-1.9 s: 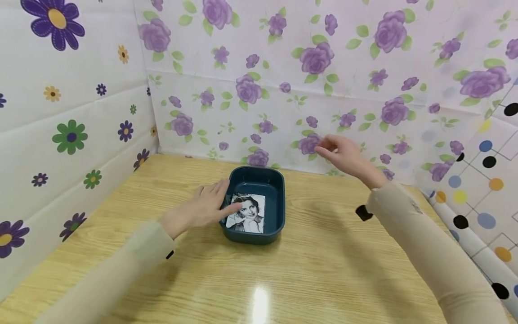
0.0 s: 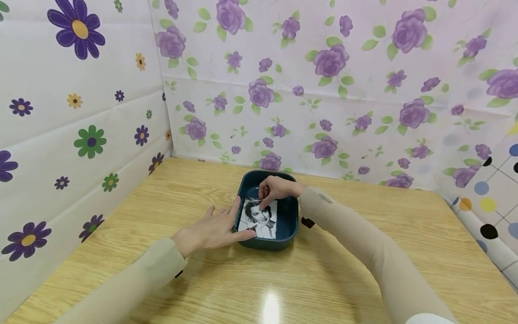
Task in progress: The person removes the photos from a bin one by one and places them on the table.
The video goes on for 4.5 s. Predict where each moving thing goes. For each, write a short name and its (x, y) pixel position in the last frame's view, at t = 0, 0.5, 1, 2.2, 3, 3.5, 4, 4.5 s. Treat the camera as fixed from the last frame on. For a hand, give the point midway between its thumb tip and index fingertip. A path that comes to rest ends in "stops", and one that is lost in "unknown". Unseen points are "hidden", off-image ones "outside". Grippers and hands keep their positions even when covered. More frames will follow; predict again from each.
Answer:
black-and-white close-up portrait photo of a woman: (259, 219) (259, 218) (260, 217) (261, 212) (262, 209) (268, 196) (313, 177) (341, 202)
right hand: (257, 202) (255, 202) (256, 200) (256, 191) (258, 188) (264, 175) (307, 159) (331, 183)

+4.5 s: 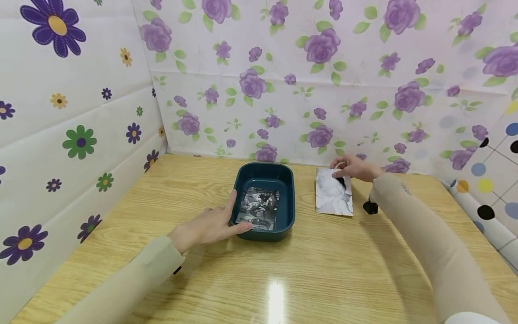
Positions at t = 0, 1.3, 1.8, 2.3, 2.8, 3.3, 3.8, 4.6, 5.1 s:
dark black-and-white scene photo: (258, 209) (258, 209) (253, 210) (253, 201) (278, 169) (362, 188) (376, 201) (371, 200) (371, 200)
right hand: (326, 173) (259, 184) (257, 197) (254, 191) (282, 159) (355, 174) (365, 187) (334, 177) (272, 175)

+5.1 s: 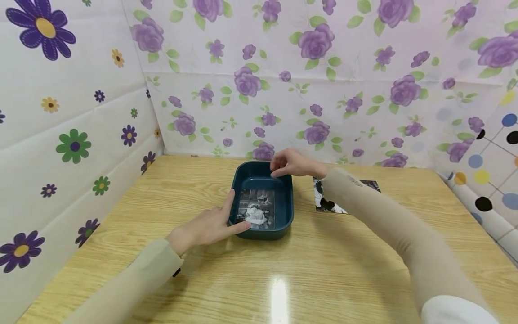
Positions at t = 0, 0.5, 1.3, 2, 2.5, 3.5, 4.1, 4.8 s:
black-and-white photo of a figure in a white dress: (256, 209) (256, 209) (256, 204) (286, 167) (382, 178) (404, 199) stops
right hand: (269, 173) (255, 195) (254, 195) (286, 156) (375, 161) (392, 184) (384, 183) (284, 171)

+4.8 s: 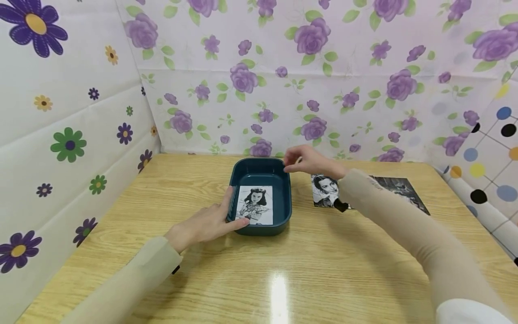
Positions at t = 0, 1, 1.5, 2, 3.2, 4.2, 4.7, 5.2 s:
black-and-white photo of a woman with hair bows: (255, 205) (255, 205) (254, 201) (256, 190) hidden (434, 192) stops
right hand: (282, 168) (251, 197) (250, 194) (253, 173) unknown

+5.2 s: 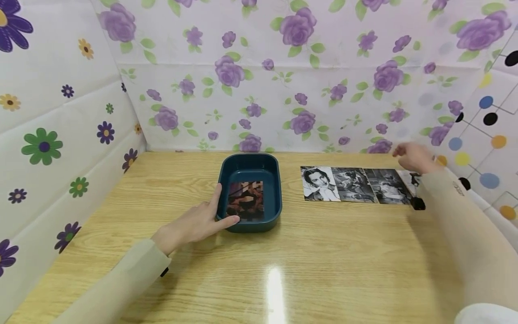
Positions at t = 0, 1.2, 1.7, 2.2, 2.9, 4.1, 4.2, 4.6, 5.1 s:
dark reddish-brown color photo: (245, 201) (243, 201) (242, 196) (250, 171) (330, 223) (330, 231) stops
right hand: (390, 158) (246, 194) (243, 190) (253, 155) (320, 199) (281, 179) (267, 175) (244, 184) (244, 193)

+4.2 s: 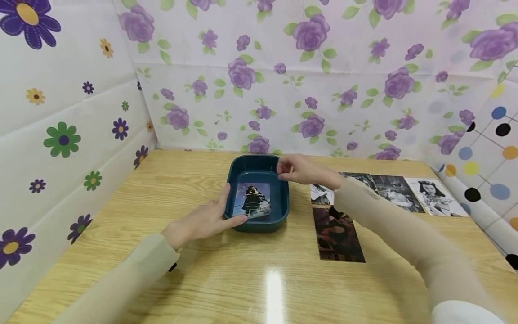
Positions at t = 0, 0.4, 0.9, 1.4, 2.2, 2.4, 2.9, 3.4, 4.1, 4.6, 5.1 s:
blue-purple photo of a figure in a dark dress: (253, 202) (253, 202) (251, 196) (248, 190) (314, 175) (346, 191) (389, 228) (381, 235) (377, 236) stops
right hand: (276, 176) (252, 184) (251, 193) (247, 181) (315, 163) (342, 175) (376, 209) (368, 218) (356, 206) (275, 175) (250, 191)

